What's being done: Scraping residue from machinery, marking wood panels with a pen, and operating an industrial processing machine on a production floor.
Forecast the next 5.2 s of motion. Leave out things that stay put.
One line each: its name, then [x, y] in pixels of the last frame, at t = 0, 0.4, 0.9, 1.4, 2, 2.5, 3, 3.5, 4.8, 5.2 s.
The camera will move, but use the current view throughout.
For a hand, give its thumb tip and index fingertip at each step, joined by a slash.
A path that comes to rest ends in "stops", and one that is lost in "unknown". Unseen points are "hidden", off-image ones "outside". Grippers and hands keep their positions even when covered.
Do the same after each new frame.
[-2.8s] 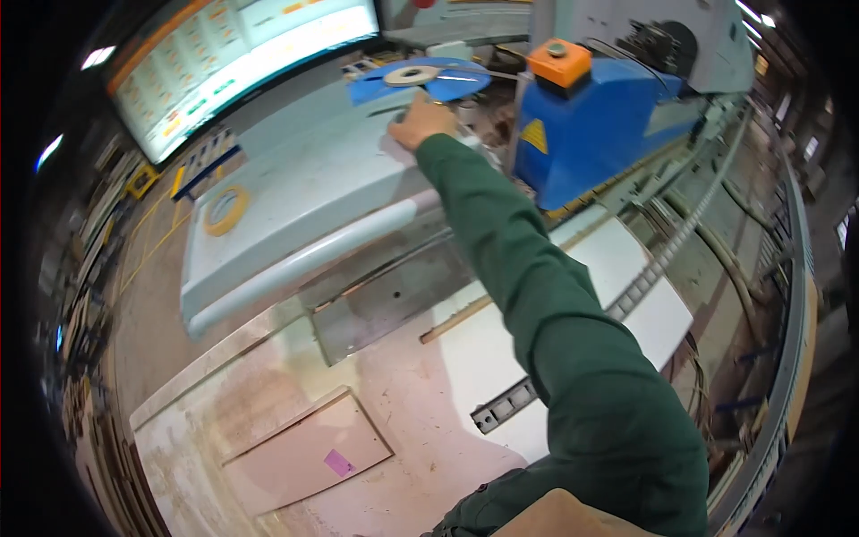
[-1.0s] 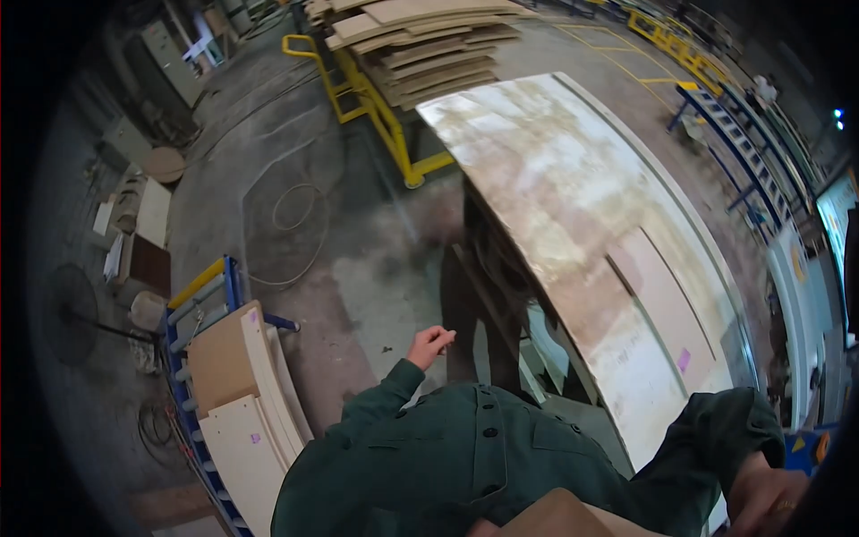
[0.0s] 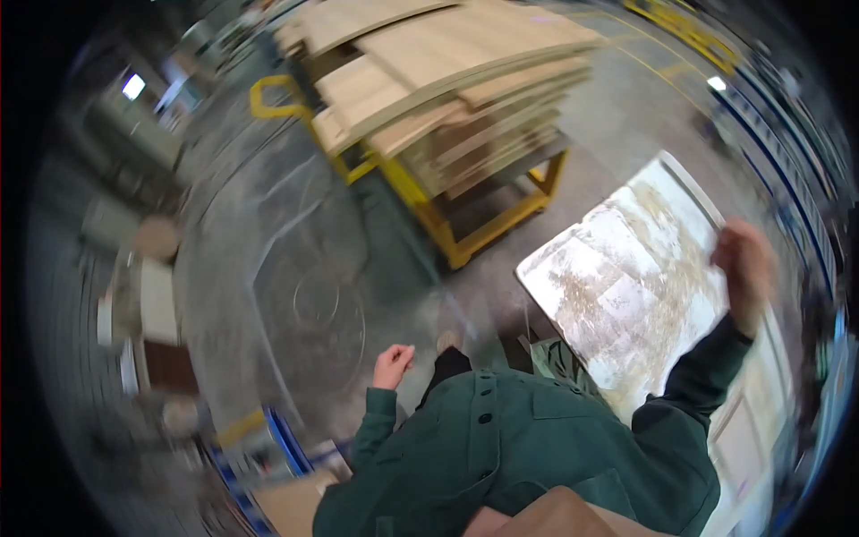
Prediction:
left hand: [410, 350]/[412, 355] [458, 264]/[454, 269] [480, 264]/[479, 255] [534, 229]/[534, 227] [552, 213]/[548, 208] [553, 216]/[546, 209] [547, 221]/[536, 215] [559, 209]/[553, 204] [643, 270]/[625, 274] [642, 254]/[629, 259]
right hand: [734, 256]/[719, 239] [615, 318]/[633, 313] [604, 313]/[619, 308] [602, 311]/[615, 311] [612, 320]/[617, 329] [610, 319]/[627, 340] [606, 326]/[621, 350] [610, 318]/[622, 345] [478, 499]/[480, 503] outside

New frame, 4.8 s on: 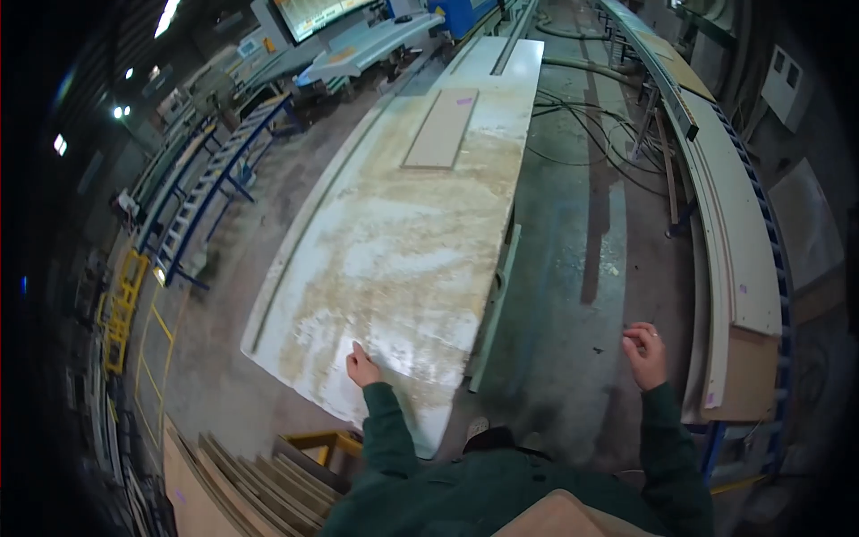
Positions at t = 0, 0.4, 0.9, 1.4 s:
left hand: [354, 339]/[366, 353] [340, 345]/[352, 355] [467, 185]/[474, 195] [505, 171]/[517, 176]
right hand: [629, 341]/[631, 336] [612, 218]/[610, 217] [503, 45]/[503, 48] [402, 24]/[404, 19]

